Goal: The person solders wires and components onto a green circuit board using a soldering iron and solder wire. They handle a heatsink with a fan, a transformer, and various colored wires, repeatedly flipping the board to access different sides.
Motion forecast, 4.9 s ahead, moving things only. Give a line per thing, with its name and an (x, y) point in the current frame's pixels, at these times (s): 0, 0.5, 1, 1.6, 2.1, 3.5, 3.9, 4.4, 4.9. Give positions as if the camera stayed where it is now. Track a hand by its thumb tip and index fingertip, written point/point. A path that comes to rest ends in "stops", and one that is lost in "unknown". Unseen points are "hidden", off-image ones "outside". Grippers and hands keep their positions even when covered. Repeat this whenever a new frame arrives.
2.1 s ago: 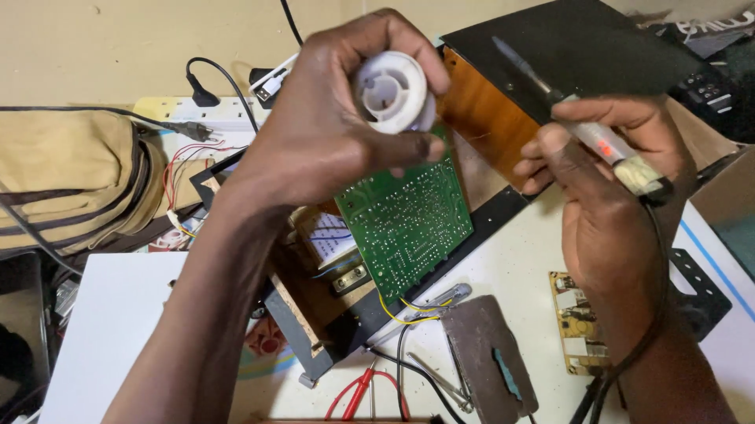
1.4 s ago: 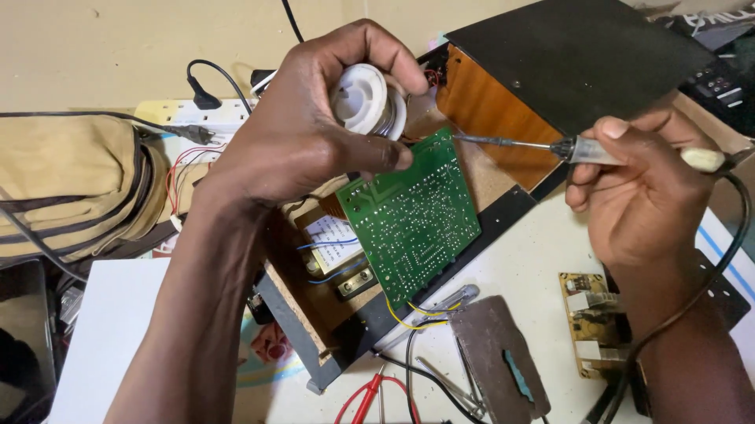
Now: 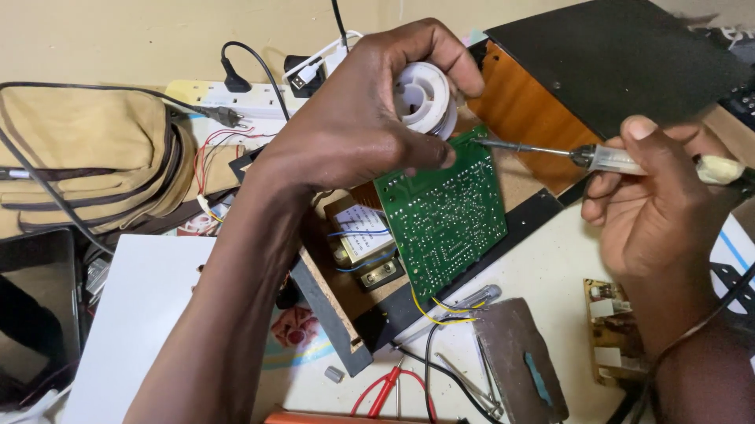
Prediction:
soldering iron: (599, 157) (599, 158) (598, 158) (595, 159) (595, 158) (596, 158) (596, 159) (597, 159) (638, 144)
white spool of solder wire: (425, 100) (424, 97) (423, 98) (421, 95) (424, 94) (423, 97) (424, 97) (423, 98) (405, 64)
left hand: (450, 163)/(468, 94) (452, 154)/(469, 94) (448, 154)/(466, 92) (450, 156)/(464, 93) (452, 155)/(464, 71) (450, 158)/(468, 78) (450, 160)/(468, 72) (450, 155)/(466, 77) (452, 126)/(449, 36)
right hand: (636, 120)/(651, 152) (635, 119)/(630, 148) (631, 118)/(635, 147) (623, 121)/(633, 150) (630, 122)/(637, 148) (631, 124)/(644, 150) (627, 124)/(633, 154) (628, 123)/(636, 153) (690, 119)/(660, 128)

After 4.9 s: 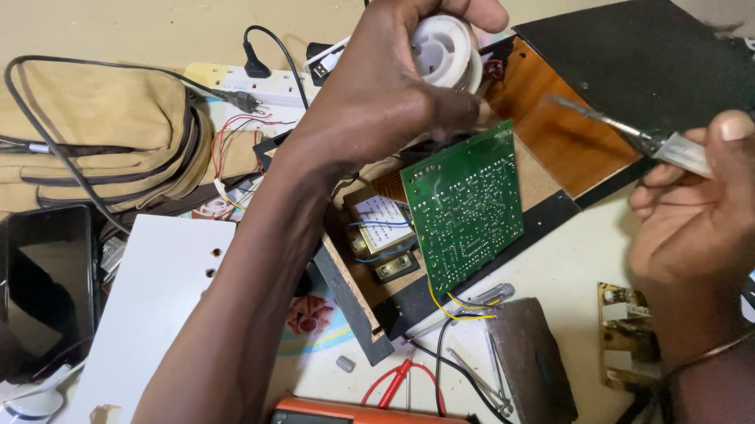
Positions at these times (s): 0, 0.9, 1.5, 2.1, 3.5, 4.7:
soldering iron: (670, 148) (576, 127) (571, 127) (651, 102) (625, 89) (657, 77)
white spool of solder wire: (446, 54) (450, 71) (473, 81) (436, 80) (464, 163) (464, 163)
green circuit board with heatsink and fan: (465, 208) (465, 208) (502, 227) (519, 190) (527, 171) (541, 166)
left hand: (487, 120)/(493, 28) (476, 128)/(483, 62) (512, 142)/(514, 69) (450, 102)/(458, 104) outside/(648, 7) (568, 80)/(565, 79)
right hand: (728, 125)/(693, 134) (512, 196)/(562, 110) (449, 266)/(575, 99) (514, 258)/(665, 79) (544, 258)/(635, 63) (563, 239)/(655, 60)

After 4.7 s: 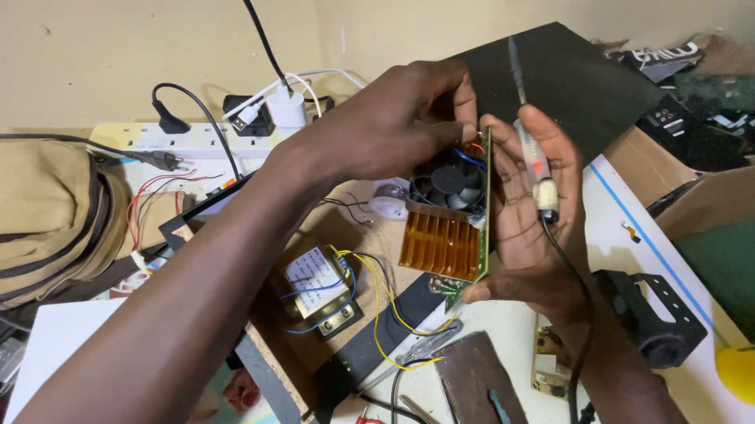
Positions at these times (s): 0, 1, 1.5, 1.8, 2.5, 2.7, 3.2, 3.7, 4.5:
soldering iron: (528, 135) (520, 149) (518, 150) (517, 150) (513, 153) (510, 153) (514, 151) (494, 171) (606, 156)
green circuit board with heatsink and fan: (453, 212) (475, 191) (472, 193) (471, 193) (464, 197) (460, 198) (461, 200) (419, 192) (440, 212)
left hand: (465, 129)/(460, 131) (439, 109)/(428, 120) (436, 111)/(433, 122) (436, 115)/(431, 123) (447, 114)/(441, 122) (449, 115)/(447, 122) (453, 113)/(453, 126) (422, 105)/(427, 119) (375, 88)/(400, 101)
right hand: (472, 296)/(529, 115) (514, 254)/(528, 136) (511, 250)/(525, 140) (507, 254)/(525, 140) (494, 265)/(521, 147) (485, 267)/(511, 151) (484, 262)/(511, 154) (444, 270)/(481, 168) (561, 185)/(588, 152)

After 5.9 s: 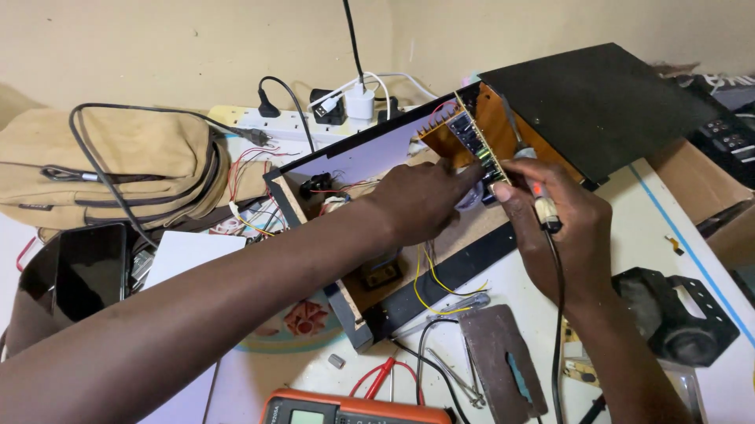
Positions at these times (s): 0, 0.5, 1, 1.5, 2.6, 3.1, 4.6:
soldering iron: (528, 167) (508, 183) (574, 136) (598, 137) (547, 160) (531, 160) (527, 167)
white spool of solder wire: (467, 188) (442, 53) (487, 136) (501, 168) hidden hidden hidden
green circuit board with heatsink and fan: (472, 147) (434, 189) (450, 193) stops
left hand: (454, 216)/(486, 165) (468, 93)/(429, 24) (508, 155)/(518, 108) (515, 158)/(504, 176) (425, 113)/(413, 118) (417, 120)/(418, 117) (424, 125)/(420, 119)
right hand: (502, 190)/(506, 165) (477, 217)/(480, 181) (524, 179)/(557, 134) (552, 172)/(586, 137) (558, 156)/(548, 151) (547, 157)/(542, 153) (533, 166)/(530, 158)

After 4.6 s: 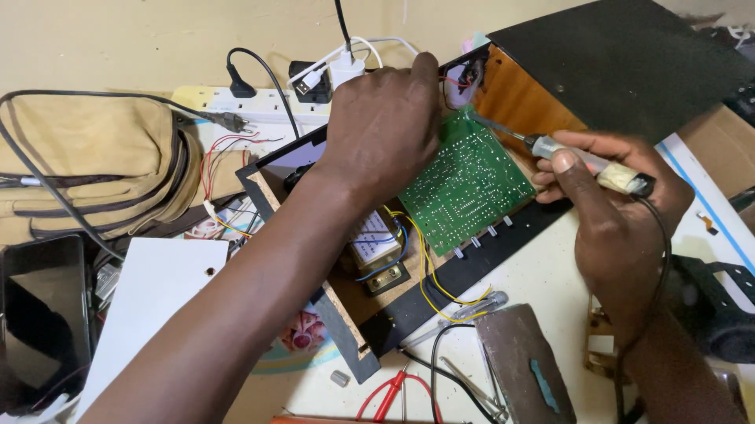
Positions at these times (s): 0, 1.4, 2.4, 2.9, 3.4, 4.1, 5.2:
soldering iron: (554, 150) (589, 136) (544, 150) (542, 150) (534, 155) (550, 147) (465, 170)
green circuit board with heatsink and fan: (465, 184) (465, 184) (465, 184) (465, 184) (465, 184) (465, 184) (441, 176)
left hand: (424, 101)/(419, 95) (418, 57)/(408, 59) (390, 25)/(377, 46) (392, 31)/(379, 49) (393, 31)/(383, 48) (392, 31)/(380, 48) outside/(333, 23)
right hand: (562, 149)/(557, 138) (596, 139)/(603, 123) (549, 151)/(550, 135) (548, 155)/(547, 139) (542, 164)/(539, 146) (562, 144)/(557, 137) (407, 240)/(444, 179)

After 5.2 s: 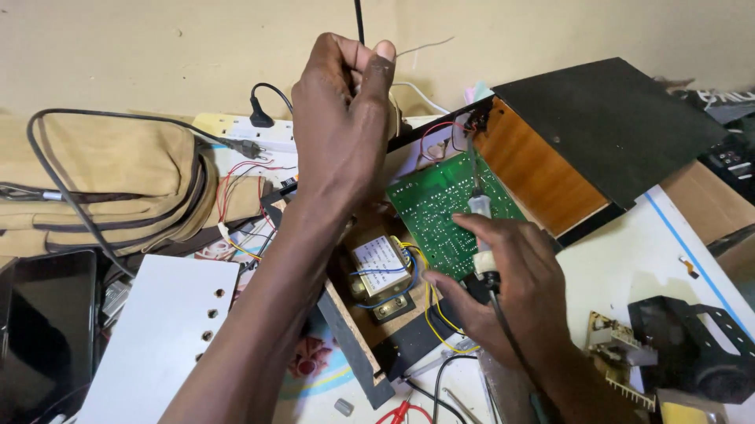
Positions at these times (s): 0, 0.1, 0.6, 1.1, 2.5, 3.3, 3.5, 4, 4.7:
soldering iron: (480, 212) (481, 212) (525, 206) (594, 218) (546, 242) (560, 246) (546, 243) (549, 240) (558, 256)
white spool of solder wire: hidden hidden (409, 197) (411, 180) (411, 210) stops
green circuit board with heatsink and fan: (454, 214) (454, 214) (463, 220) (486, 237) (483, 236) (485, 237) (484, 237) (486, 236) (491, 238)
left hand: (382, 46)/(373, 80) (403, 65)/(391, 95) (435, 136)/(409, 152) (459, 128)/(421, 145) (436, 181)/(436, 203) (434, 184)/(437, 207) (428, 181)/(445, 200) stops
right hand: (423, 273)/(461, 219) (426, 269)/(460, 220) (504, 234)/(503, 209) (602, 210)/(617, 214) (545, 240)/(546, 235) (556, 236)/(557, 237) (546, 237)/(544, 236) (549, 234)/(548, 240) (563, 242)/(564, 257)

